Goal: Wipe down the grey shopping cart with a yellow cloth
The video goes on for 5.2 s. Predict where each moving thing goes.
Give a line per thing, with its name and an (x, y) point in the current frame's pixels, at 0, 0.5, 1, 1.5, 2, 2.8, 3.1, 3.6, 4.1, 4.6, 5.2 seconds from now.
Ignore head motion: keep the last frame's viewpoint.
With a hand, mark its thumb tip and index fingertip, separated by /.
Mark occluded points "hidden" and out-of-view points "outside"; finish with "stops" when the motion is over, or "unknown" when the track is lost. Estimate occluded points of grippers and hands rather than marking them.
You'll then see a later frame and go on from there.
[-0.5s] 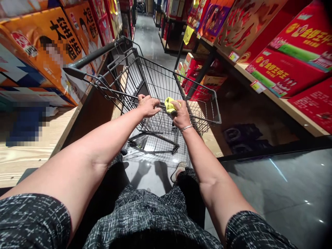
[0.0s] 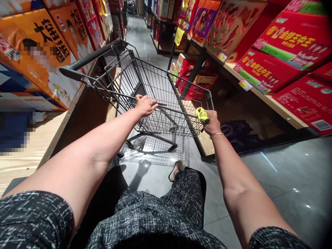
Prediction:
grey wire shopping cart: (148, 93) (158, 89) (162, 88) (160, 88) (160, 91) (156, 98) (156, 97) (158, 97) (155, 99) (154, 99) (152, 99)
yellow cloth: (202, 115) (191, 114) (175, 130) (186, 126) (172, 146) (159, 145) (156, 155) (162, 138) (183, 130) (153, 141) (144, 142)
left hand: (158, 104)/(155, 108) (170, 107)/(171, 105) (172, 105)/(170, 107) (172, 105)/(170, 108) (164, 106)/(162, 110) (166, 125)/(164, 126) (164, 121)/(156, 124) (160, 120)/(159, 120) (159, 128)/(156, 129) (153, 122)/(142, 127) (147, 118)/(137, 125)
right hand: (202, 120)/(202, 112) (190, 120)/(190, 113) (175, 135)/(171, 132) (186, 130)/(181, 125) (176, 150)/(169, 145) (161, 150)/(156, 149) (158, 158)/(154, 159) (160, 144)/(155, 141) (183, 136)/(180, 129) (153, 146)/(147, 146) (146, 146)/(140, 142)

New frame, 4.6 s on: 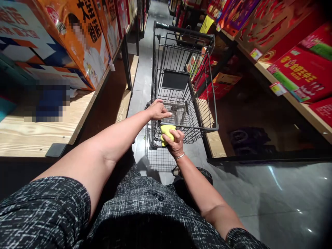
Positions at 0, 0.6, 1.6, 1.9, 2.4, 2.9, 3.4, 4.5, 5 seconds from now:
yellow cloth: (167, 133) (160, 133) (181, 129) (168, 138) (165, 135) (151, 125) (166, 142) (170, 124) (164, 131)
left hand: (172, 114)/(161, 118) (166, 110)/(156, 115) (155, 108)/(158, 108) (169, 118)/(161, 121) (160, 118)/(155, 115) (160, 108)/(157, 114) (160, 115)/(154, 114) (164, 120)/(165, 118) (170, 114)/(169, 121)
right hand: (166, 139)/(161, 137) (161, 137)/(155, 132) (180, 133)/(176, 127) (170, 142)/(165, 139) (167, 139)/(161, 133) (151, 131)/(148, 128) (169, 145)/(164, 142) (169, 128)/(165, 124) (163, 137)/(160, 134)

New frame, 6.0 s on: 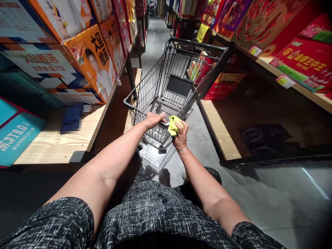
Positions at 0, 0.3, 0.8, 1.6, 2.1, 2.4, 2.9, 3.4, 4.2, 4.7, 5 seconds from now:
grey wire shopping cart: (170, 93) (169, 93) (167, 93) (170, 93) (179, 96) (184, 96) stops
yellow cloth: (174, 125) (171, 136) (179, 114) (182, 107) (166, 121) (154, 140) (167, 122) (159, 139) (169, 128) (162, 138) (177, 119)
left hand: (165, 112)/(167, 124) (163, 111)/(166, 117) (164, 112)/(165, 109) (167, 128)/(161, 128) (159, 113)/(158, 123) (160, 115)/(157, 124) (155, 109)/(160, 117) (157, 112)/(158, 121) (158, 120)/(161, 118) (156, 120)/(160, 118) (155, 120)/(159, 118)
right hand: (173, 131)/(172, 124) (173, 141)/(169, 134) (181, 120)/(177, 114) (178, 111)/(178, 114) (165, 125)/(165, 115) (157, 143)/(153, 142) (166, 125)/(165, 118) (161, 143)/(156, 140) (169, 132)/(167, 128) (168, 141)/(161, 137) (177, 124)/(176, 117)

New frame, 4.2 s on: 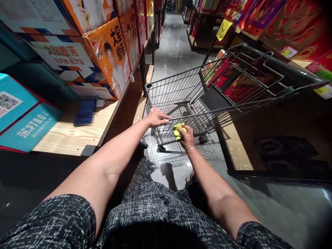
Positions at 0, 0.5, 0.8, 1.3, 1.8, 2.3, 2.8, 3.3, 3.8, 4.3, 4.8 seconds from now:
grey wire shopping cart: (202, 98) (201, 98) (200, 99) (199, 100) (197, 102) (198, 103) (199, 105) (191, 105) (195, 105) (198, 105) (199, 105)
yellow cloth: (178, 131) (170, 139) (189, 123) (181, 113) (221, 108) (187, 113) (200, 113) (166, 136) (199, 120) (180, 137) (230, 115)
left hand: (169, 122)/(172, 120) (167, 121)/(171, 119) (166, 121)/(170, 120) (170, 125)/(174, 117) (162, 120)/(162, 114) (165, 119)/(165, 114) (169, 111)/(172, 112) (168, 104)/(173, 112) (168, 106)/(173, 114) (179, 122)/(181, 113) (179, 121)/(179, 113)
right hand: (179, 134)/(177, 130) (176, 144)/(169, 139) (189, 128)/(189, 120) (185, 119)/(180, 110) (221, 113)/(222, 104) (189, 118)/(186, 108) (200, 120)/(202, 111) (168, 139)/(165, 137) (197, 124)/(198, 117) (183, 142)/(180, 137) (223, 120)/(228, 110)

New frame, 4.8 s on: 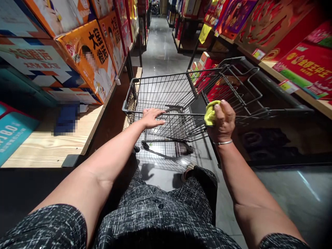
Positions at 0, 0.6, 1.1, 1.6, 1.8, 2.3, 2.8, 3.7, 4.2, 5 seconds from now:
grey wire shopping cart: (184, 105) (182, 103) (178, 105) (178, 105) (178, 105) (178, 104) (177, 105) (179, 106) (181, 107) (180, 109)
yellow cloth: (212, 113) (180, 135) (214, 115) (191, 114) (216, 120) (169, 137) (194, 134) (183, 141) hidden hidden
left hand: (166, 121)/(166, 114) (161, 117)/(161, 114) (157, 114)/(155, 111) (168, 118)/(174, 110) (167, 116)/(172, 111) (170, 114)/(171, 112) (169, 114)/(170, 112) (168, 113)/(169, 112) (174, 115)/(170, 112) (189, 126)/(189, 117)
right hand: (207, 118)/(210, 108) (180, 140)/(174, 138) (214, 120)/(213, 109) (192, 119)/(186, 111) (215, 124)/(211, 117) (170, 141)/(167, 139) (195, 138)/(190, 134) (185, 145)/(180, 143) unknown

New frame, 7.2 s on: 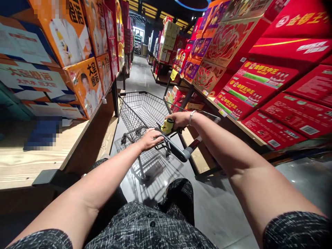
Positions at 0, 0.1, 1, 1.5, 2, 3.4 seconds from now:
grey wire shopping cart: (150, 121) (149, 121) (150, 121) (153, 119) (157, 120) (159, 122)
yellow cloth: (168, 125) (174, 122) (180, 125) (159, 143) (175, 143) (185, 138)
left hand: (164, 138)/(162, 140) (161, 137)/(161, 140) (150, 130)/(155, 131) (148, 131)/(151, 128) (154, 129)/(156, 132) (140, 131)/(143, 132)
right hand: (174, 132)/(167, 127) (179, 127)/(174, 124) (178, 132)/(180, 128) (164, 148)/(152, 136) (175, 148)/(166, 143) (184, 142)/(180, 134)

